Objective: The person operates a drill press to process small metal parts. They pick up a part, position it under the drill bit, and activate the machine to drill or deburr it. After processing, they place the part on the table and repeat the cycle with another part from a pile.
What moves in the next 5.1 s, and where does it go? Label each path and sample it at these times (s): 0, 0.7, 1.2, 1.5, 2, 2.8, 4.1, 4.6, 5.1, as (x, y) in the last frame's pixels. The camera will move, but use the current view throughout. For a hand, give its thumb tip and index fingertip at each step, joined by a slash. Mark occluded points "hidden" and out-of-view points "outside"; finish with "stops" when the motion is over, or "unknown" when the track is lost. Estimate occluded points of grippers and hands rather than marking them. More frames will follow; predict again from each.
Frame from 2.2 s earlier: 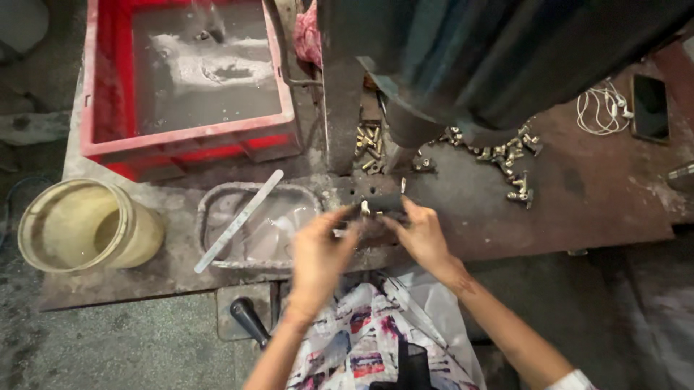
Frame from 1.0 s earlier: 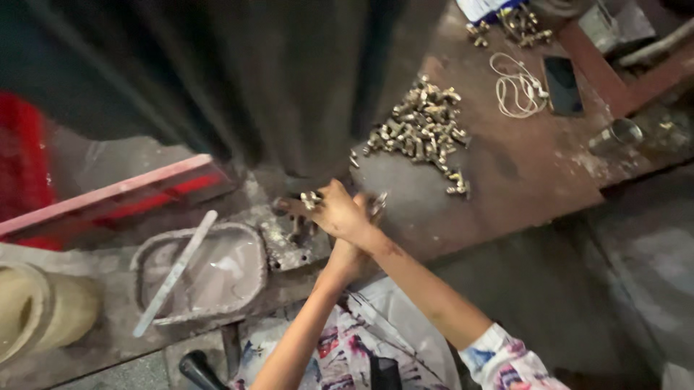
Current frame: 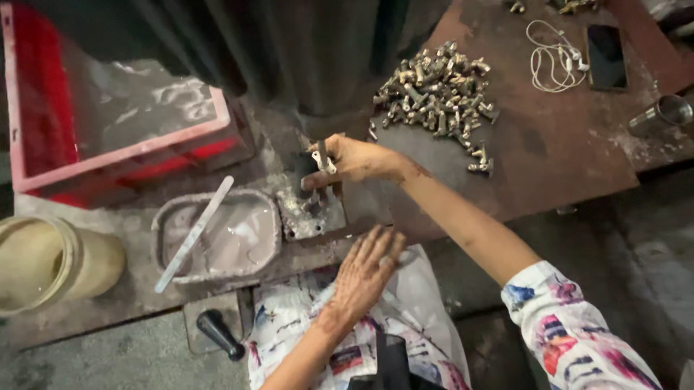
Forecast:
black cylindrical part holder: (309, 168) (307, 150) (301, 166) (306, 162) (305, 155) (314, 140) (316, 148) (315, 147) (339, 166)
brass valve body: (324, 161) (321, 158) (318, 161) (320, 157) (318, 158) (329, 159) (332, 161) (331, 163) (351, 182)
brass valve body: (404, 203) (462, 173) hidden hidden hidden hidden hidden hidden hidden
brass valve body: hidden hidden (356, 221) (322, 204) (317, 208) stops
small tapered brass pin: (367, 176) (367, 176) (367, 176) (367, 176) (327, 199) (253, 241) (298, 202) (269, 195) (298, 190)
left hand: (384, 255)/(390, 228) (453, 183)/(457, 171) (347, 238)/(347, 217) (317, 235)/(326, 207) (380, 233)/(383, 211) (256, 245)/(259, 236) (304, 209)/(301, 190) (281, 219)/(258, 194) (313, 205)/(309, 185)
right hand: (303, 186)/(322, 179) (299, 161)/(308, 154) (299, 186)/(306, 188) (298, 184)/(307, 184) (294, 169)/(291, 153) (301, 145)/(311, 150) (304, 154)/(308, 157) (306, 159)/(310, 163) (335, 187)/(340, 165)

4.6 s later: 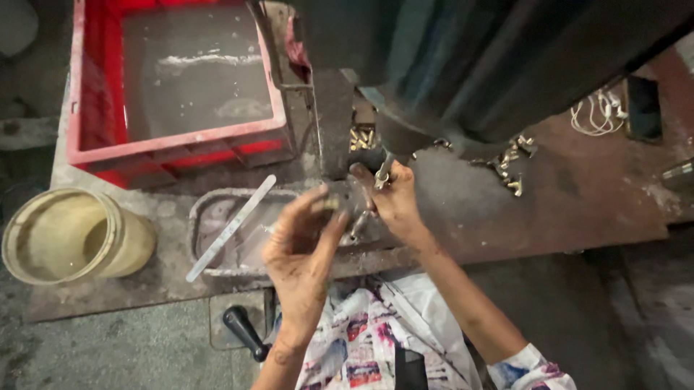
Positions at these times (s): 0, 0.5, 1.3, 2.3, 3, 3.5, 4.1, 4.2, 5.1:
black cylindrical part holder: (369, 161) (382, 183) (389, 205) hidden (358, 171) (352, 171) (371, 163) (366, 158) (377, 153)
brass valve body: (382, 179) (392, 199) hidden hidden hidden hidden hidden hidden hidden
brass valve body: (360, 222) (360, 222) (370, 208) hidden (379, 170) (373, 168) (380, 178) (379, 174) (390, 170)
brass valve body: hidden hidden hidden hidden (402, 277) (362, 209) (359, 215) stops
small tapered brass pin: (330, 203) (358, 202) (404, 201) (404, 201) (404, 201) (404, 201) hidden hidden hidden
left hand: (340, 228)/(323, 201) (359, 218)/(357, 197) (376, 227)/(367, 207) (428, 166)/(442, 146) (397, 267)/(397, 266) (355, 239)/(363, 215) (397, 247)/(400, 242) (398, 248)/(400, 242) (302, 247)/(306, 243)
right hand: (358, 172)/(360, 176) (375, 202)/(382, 181) (386, 217)/(384, 213) (356, 188)/(362, 179) (352, 192)/(374, 194) (349, 196)/(350, 167) (346, 167)/(352, 166) (347, 167)/(352, 170) (364, 154)/(369, 164)

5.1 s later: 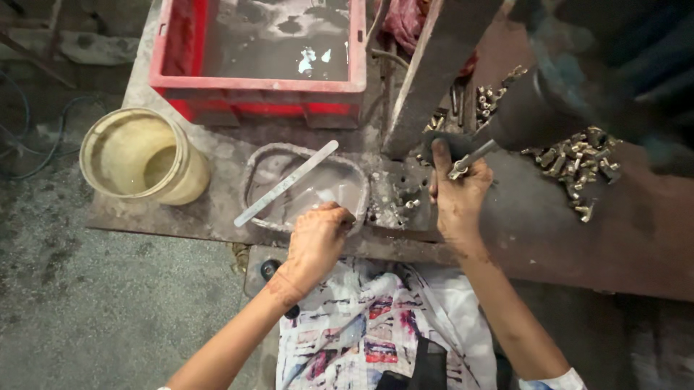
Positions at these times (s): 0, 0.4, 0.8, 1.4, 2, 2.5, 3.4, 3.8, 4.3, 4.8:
black cylindrical part holder: (448, 147) (443, 150) (438, 149) (443, 152) (442, 147) (434, 152) (412, 203) (424, 185) (435, 158) (429, 161)
brass valve body: (460, 169) (448, 171) (447, 171) (450, 173) (450, 170) (445, 174) hidden hidden hidden hidden
brass valve body: (411, 205) (411, 205) (411, 205) (411, 205) (411, 205) hidden hidden (436, 201) (442, 175) (442, 172)
small tapered brass pin: hidden (375, 230) (394, 219) (392, 219) (389, 219) (414, 183) (461, 184) (461, 184) hidden hidden
left hand: (342, 226)/(346, 222) (362, 236)/(362, 227) (391, 234)/(391, 220) (405, 208)/(409, 199) (389, 235)/(384, 212) (412, 206)/(409, 178) (341, 187)/(342, 169) (437, 218)/(436, 184) (397, 244)/(397, 217) (481, 205)/(487, 189)
right hand: (435, 145)/(434, 157) (430, 144)/(430, 158) (425, 145)/(427, 152) (429, 152)/(428, 165) (428, 150)/(428, 154) (417, 164)/(422, 159) (424, 222)/(418, 207) (420, 204)/(424, 189) (420, 155)/(418, 160) (416, 163)/(432, 159)

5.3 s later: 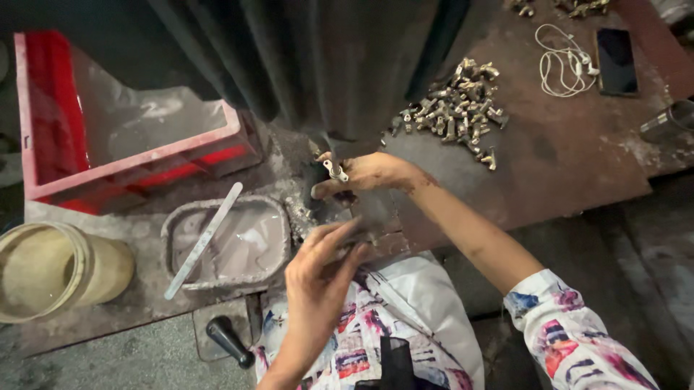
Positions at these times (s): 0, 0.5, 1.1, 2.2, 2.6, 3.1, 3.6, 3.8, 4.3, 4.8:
black cylindrical part holder: (318, 175) (311, 178) (318, 163) (330, 154) (319, 156) (317, 158) (319, 159) (323, 157) (317, 165) (324, 165)
brass valve body: (361, 232) (342, 224) (320, 215) stops
small tapered brass pin: hidden hidden hidden hidden hidden (327, 234) (317, 237) (313, 238) (303, 240) (300, 237)
left hand: (354, 251)/(356, 226) (323, 225)/(323, 212) (379, 186)/(376, 172) (258, 261)/(260, 250) (270, 265)/(270, 259) (313, 249)/(309, 241) (316, 231)/(307, 216) (310, 223)/(308, 202) (302, 252)/(296, 237) (301, 244)/(286, 221)
right hand: (317, 196)/(321, 163) (313, 195)/(330, 194) (304, 170)/(312, 169) (314, 156)/(324, 162) (310, 159)/(317, 167) (307, 163)/(315, 173) (306, 161)/(313, 166) (307, 164)/(318, 175) (305, 168)/(308, 170) (313, 172)/(316, 170)

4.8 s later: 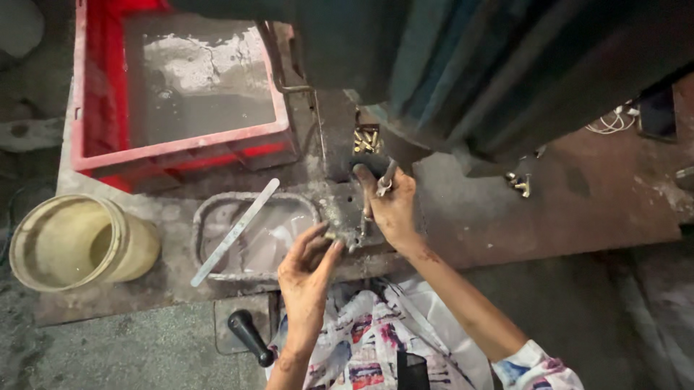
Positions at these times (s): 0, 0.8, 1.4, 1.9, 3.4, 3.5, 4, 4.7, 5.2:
black cylindrical part holder: (370, 167) (386, 243) (388, 198) (379, 179) (389, 169) (389, 168) (386, 170) (388, 159) (373, 168)
brass valve body: (384, 185) (369, 271) hidden hidden hidden hidden hidden hidden hidden
brass valve body: (363, 226) (363, 226) (379, 191) (377, 183) (386, 169) (387, 168) (378, 170) (377, 162) (364, 169)
brass valve body: hidden hidden hidden hidden hidden hidden (392, 251) (368, 233) (352, 221)
small tapered brass pin: (331, 235) (388, 189) hidden hidden hidden hidden hidden hidden hidden
left hand: (341, 244)/(327, 218) (366, 269)/(365, 254) (378, 213)/(373, 193) (410, 239)/(425, 215) (459, 168)/(456, 158) (456, 178)/(458, 169) (390, 255)/(390, 236) (355, 244)/(372, 225) (439, 221)/(454, 204)
right hand: (359, 173)/(359, 171) (390, 268)/(385, 222) (384, 213)/(383, 203) (379, 192)/(374, 184) (381, 184)/(381, 175) (382, 184)/(383, 175) (378, 183)/(376, 176) (384, 184)/(370, 172) (378, 184)/(365, 169)

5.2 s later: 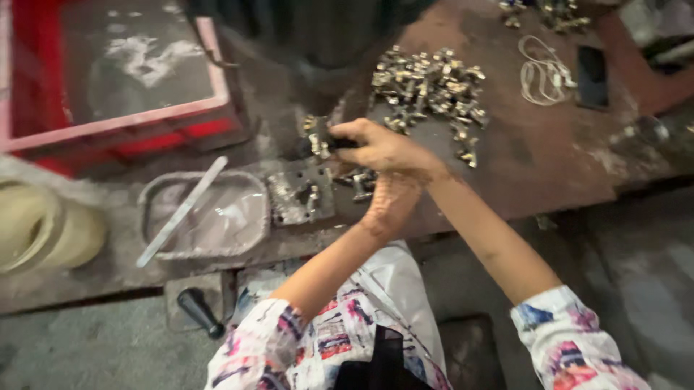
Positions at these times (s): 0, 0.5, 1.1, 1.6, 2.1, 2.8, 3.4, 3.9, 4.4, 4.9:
black cylindrical part holder: (329, 143) (340, 151) (327, 145) (329, 149) (331, 144) (333, 153) (341, 187) (324, 182) (343, 142) (325, 141)
brass valve body: (317, 143) (329, 147) (328, 152) (327, 154) (327, 149) (328, 159) (326, 187) hidden hidden hidden
brass valve body: (312, 196) (312, 196) (312, 196) (312, 196) (312, 196) (312, 196) (309, 192) (307, 189) (334, 148) (324, 145)
small tapered brass pin: hidden hidden hidden (302, 223) (293, 213) (276, 197) hidden hidden hidden hidden
left hand: (405, 195)/(418, 176) (320, 253)/(318, 234) (253, 236)/(255, 228) (296, 235)/(292, 226) (300, 210)/(293, 198) (288, 213)/(272, 188) (311, 209)/(308, 190) (301, 205)/(294, 178) (323, 185)/(319, 156) (352, 221)/(358, 198)
right hand: (333, 158)/(321, 145) (331, 157)/(324, 150) (333, 162)/(322, 152) (330, 161)/(320, 151) (332, 159)/(323, 152) (336, 168)/(326, 159) (347, 218)/(346, 208) (331, 197)/(324, 175) (339, 162)/(332, 151) (336, 155)/(321, 150)

